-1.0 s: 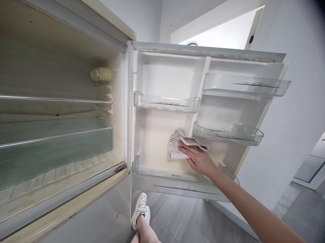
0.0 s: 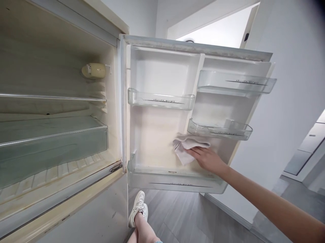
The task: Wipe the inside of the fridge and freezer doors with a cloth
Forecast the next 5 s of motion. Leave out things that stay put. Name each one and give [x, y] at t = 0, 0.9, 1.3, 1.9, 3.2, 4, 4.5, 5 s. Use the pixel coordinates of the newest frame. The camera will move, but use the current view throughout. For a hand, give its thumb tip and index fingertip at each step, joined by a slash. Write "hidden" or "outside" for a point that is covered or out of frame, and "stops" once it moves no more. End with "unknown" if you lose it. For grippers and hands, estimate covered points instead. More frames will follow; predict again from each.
white cleaning cloth: [187, 147] [196, 150] [194, 151] [184, 148] [196, 143] [196, 144] [188, 148] [197, 144]
right hand: [198, 154]/[183, 149] [212, 156]/[195, 151] [210, 158]/[193, 152] [196, 155]/[183, 151] [205, 150]/[197, 142] [203, 150]/[196, 142] [197, 157]/[188, 151] [205, 150]/[197, 142]

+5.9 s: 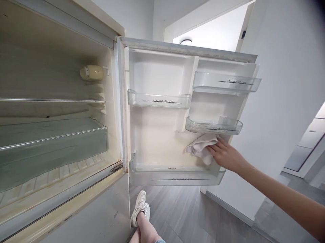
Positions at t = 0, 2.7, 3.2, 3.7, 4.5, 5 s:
white cleaning cloth: [202, 147] [151, 162] [142, 161] [144, 149] [143, 151] [142, 160]
right hand: [213, 152]/[204, 149] [156, 164]/[161, 167] [142, 160]/[144, 163] [145, 147]/[144, 151] [141, 155]/[140, 155] [141, 165]/[138, 162]

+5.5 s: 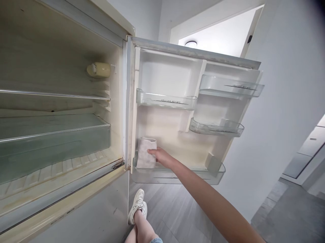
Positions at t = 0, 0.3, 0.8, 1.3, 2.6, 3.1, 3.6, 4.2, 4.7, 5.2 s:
white cleaning cloth: [147, 153] [145, 159] [144, 163] [156, 153] [160, 152] [163, 171] [185, 168] [189, 166] [150, 165] [182, 165]
right hand: [145, 153]/[143, 153] [141, 159]/[140, 159] [140, 163]/[141, 164] [160, 145]/[159, 148] [159, 155]/[160, 158] [161, 168]/[163, 170] [188, 168]/[190, 172] [195, 168]/[195, 170] [157, 172]/[155, 171] unknown

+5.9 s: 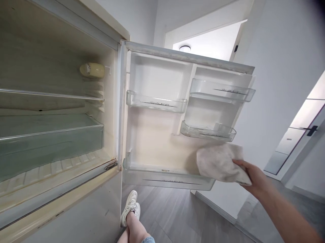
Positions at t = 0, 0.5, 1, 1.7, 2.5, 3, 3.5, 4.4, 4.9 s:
white cleaning cloth: [220, 163] [228, 155] [206, 163] [183, 161] [134, 165] [153, 169] [188, 164] [207, 165] [165, 175]
fridge door with clear shelves: [181, 118] [180, 115] [179, 114] [180, 114] [181, 114] [182, 115] [179, 114] [177, 114] [177, 112]
right hand: [232, 158]/[220, 159] [225, 166]/[220, 155] [206, 168]/[203, 169] [180, 165]/[177, 165] [126, 180]/[126, 163] [148, 181]/[143, 167] [187, 175]/[185, 161] [201, 173]/[209, 166] [153, 189]/[157, 174]

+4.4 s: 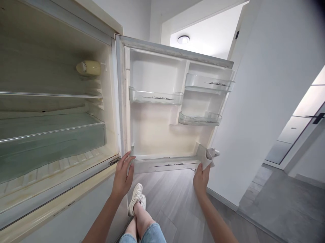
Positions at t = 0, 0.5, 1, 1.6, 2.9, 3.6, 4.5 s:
white cleaning cloth: [207, 156] [166, 167] [152, 174] [210, 155] [137, 173] [185, 169] [145, 173]
left hand: [133, 164]/[136, 158] [131, 165]/[137, 158] [129, 169]/[137, 158] [132, 168]/[137, 158] [128, 170]/[135, 157] stops
right hand: [201, 164]/[209, 157] [155, 180]/[158, 167] [145, 187]/[142, 177] [207, 158]/[206, 155] [140, 171]/[133, 166] [189, 166]/[185, 158] [153, 170]/[147, 166]

